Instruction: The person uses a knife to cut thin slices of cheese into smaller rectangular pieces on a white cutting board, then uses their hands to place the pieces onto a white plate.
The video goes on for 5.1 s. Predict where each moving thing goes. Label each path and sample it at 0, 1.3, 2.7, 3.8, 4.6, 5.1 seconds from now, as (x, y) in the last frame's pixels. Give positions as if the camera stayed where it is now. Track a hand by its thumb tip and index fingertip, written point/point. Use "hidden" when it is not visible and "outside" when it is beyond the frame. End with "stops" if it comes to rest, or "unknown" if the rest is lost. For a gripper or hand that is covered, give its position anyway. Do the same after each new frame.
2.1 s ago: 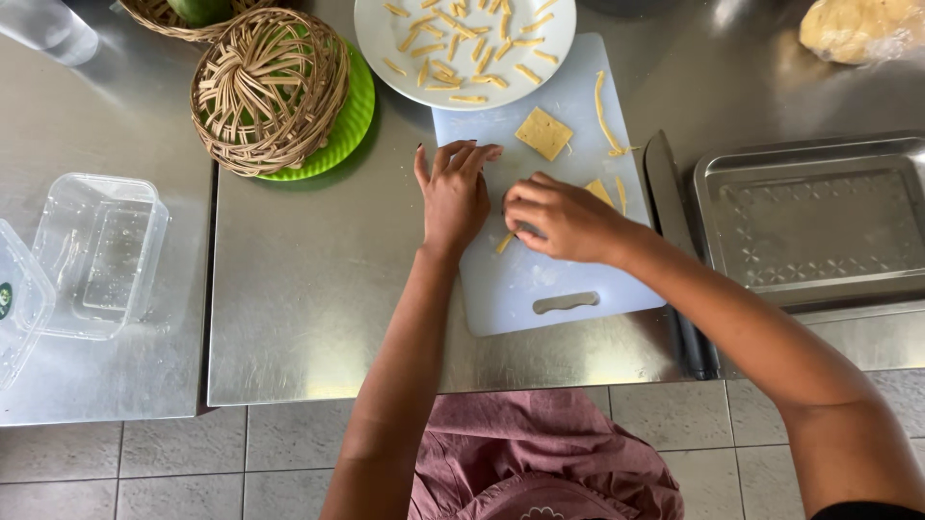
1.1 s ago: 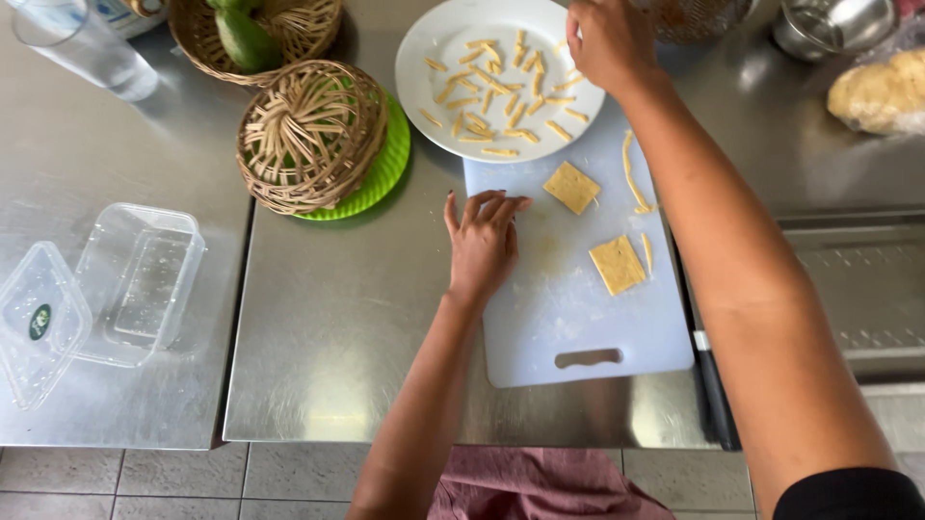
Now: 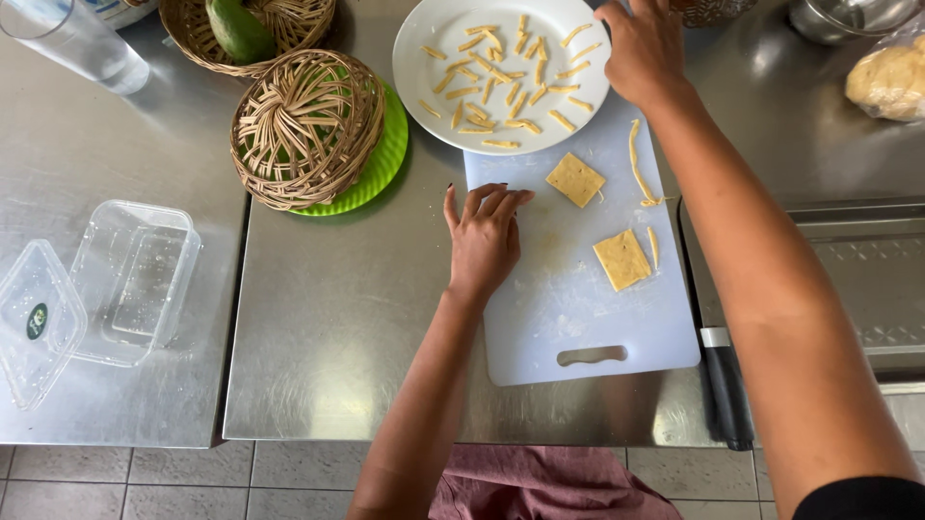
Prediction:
kitchen knife with black handle: (713, 329) (737, 341) (699, 324) (694, 322) (688, 375) (601, 361)
white plastic cutting board: (578, 243) (578, 243) (569, 217) (561, 272) stops
square yellow cheese slice: (622, 260) (616, 275) (613, 344) (613, 344) (598, 348) (555, 310)
left hand: (506, 216)/(527, 194) (592, 254)/(576, 225) (540, 283)/(505, 230) (551, 348)/(521, 295) (569, 297)/(559, 289) (531, 316)/(525, 269)

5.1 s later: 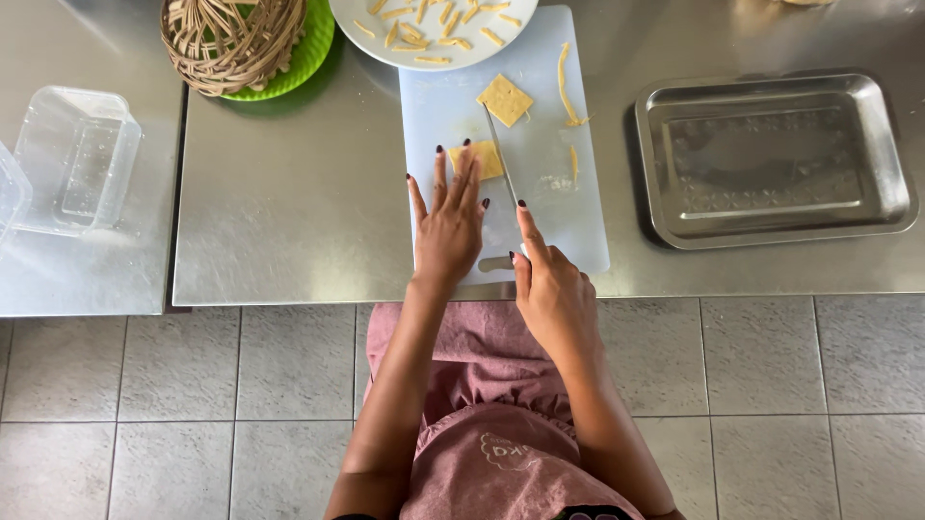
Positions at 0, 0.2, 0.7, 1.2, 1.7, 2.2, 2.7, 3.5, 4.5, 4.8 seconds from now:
right hand: (516, 255)/(526, 204) (516, 257)/(523, 207) (516, 263)/(524, 210) (520, 262)/(526, 210) (525, 265)/(528, 216) (530, 245)/(538, 187) (530, 246)/(531, 193) (524, 244)/(527, 192) (501, 263)/(511, 210) (505, 265)/(518, 212)

